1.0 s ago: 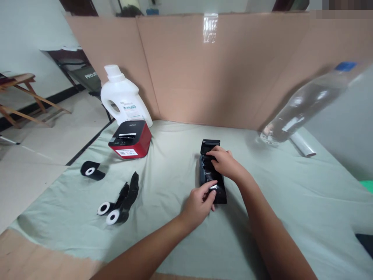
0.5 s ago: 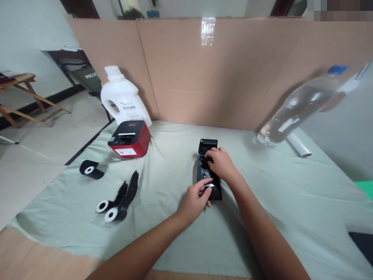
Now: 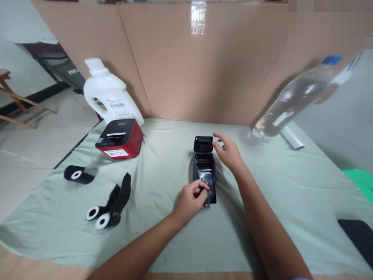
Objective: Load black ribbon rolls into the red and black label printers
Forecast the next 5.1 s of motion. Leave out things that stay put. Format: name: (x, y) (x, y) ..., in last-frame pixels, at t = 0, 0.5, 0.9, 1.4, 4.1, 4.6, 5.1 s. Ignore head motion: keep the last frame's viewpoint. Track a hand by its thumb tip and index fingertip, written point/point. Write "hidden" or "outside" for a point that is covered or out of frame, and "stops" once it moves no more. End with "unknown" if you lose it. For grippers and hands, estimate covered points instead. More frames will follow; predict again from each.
black label printer: (204, 171) (204, 174) (204, 173) (204, 175) (285, 161) stops
red label printer with black lid: (120, 140) (120, 140) (120, 140) (120, 140) (118, 134) (199, 150) (202, 157)
left hand: (208, 190)/(208, 191) (208, 193)/(209, 193) (209, 192)/(210, 192) (208, 192)/(210, 193) (107, 136)/(112, 127) (187, 150)/(184, 130) (187, 158)/(186, 141)
right hand: (214, 142)/(211, 135) (208, 160)/(205, 154) (205, 162)/(204, 152) (192, 168)/(204, 149) (121, 148)/(134, 120) (192, 172)/(216, 141) (198, 176)/(219, 151)

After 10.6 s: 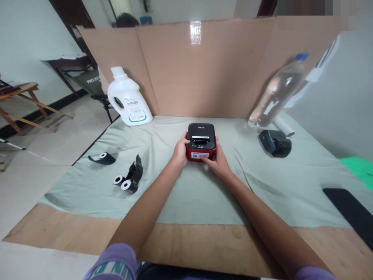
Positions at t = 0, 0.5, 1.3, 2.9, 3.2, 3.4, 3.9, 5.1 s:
black ribbon roll with white core: (104, 158) (104, 158) (104, 158) (104, 158) (94, 152) (101, 158) (164, 134) (203, 131)

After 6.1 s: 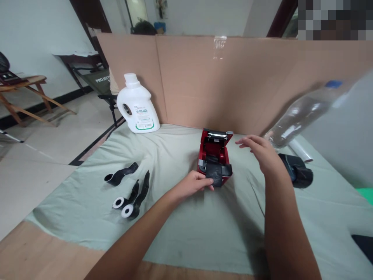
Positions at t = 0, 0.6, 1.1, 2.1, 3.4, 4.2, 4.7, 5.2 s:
red label printer with black lid: (214, 160) (215, 160) (215, 162) (215, 162) (214, 164) (132, 138) (137, 138) (139, 139)
black ribbon roll with white core: (213, 166) (217, 178) (216, 174) (216, 174) (218, 171) hidden hidden hidden
left hand: (217, 180)/(214, 191) (221, 187)/(217, 199) (209, 168)/(200, 184) (204, 156)/(199, 169) (211, 165)/(205, 156) (122, 140)/(127, 129) (126, 140)/(132, 130) (131, 122)/(119, 103)
right hand: (238, 139)/(236, 143) (229, 152)/(230, 153) (228, 159)/(227, 149) (229, 160)/(227, 153) (231, 169)/(225, 157) (137, 149)/(138, 130) (139, 148)/(144, 133) (176, 153)/(180, 142)

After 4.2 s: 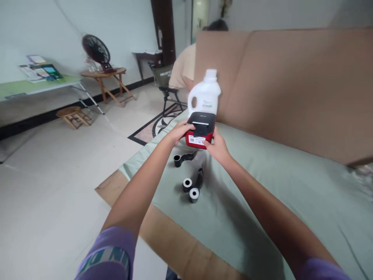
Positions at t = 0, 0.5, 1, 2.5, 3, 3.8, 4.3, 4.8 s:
black label printer: outside outside outside (297, 186) (291, 193) (304, 197) (292, 193) (292, 192)
left hand: (195, 129)/(198, 121) (192, 130)/(196, 122) (208, 114)/(201, 96) outside outside (285, 194)/(275, 204) (257, 199)/(274, 183) (270, 201)/(270, 179)
right hand: (204, 141)/(207, 124) (200, 141)/(206, 127) (238, 155)/(242, 145) (277, 190)/(308, 176) (275, 191)/(313, 185) (318, 206)/(307, 205) (308, 205)/(301, 191) (305, 204)/(297, 189)

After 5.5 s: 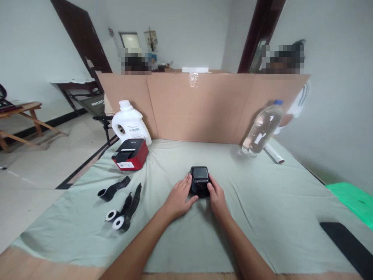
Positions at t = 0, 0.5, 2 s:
left hand: (197, 196)/(194, 176) (195, 193)/(192, 175) (192, 189)/(191, 175)

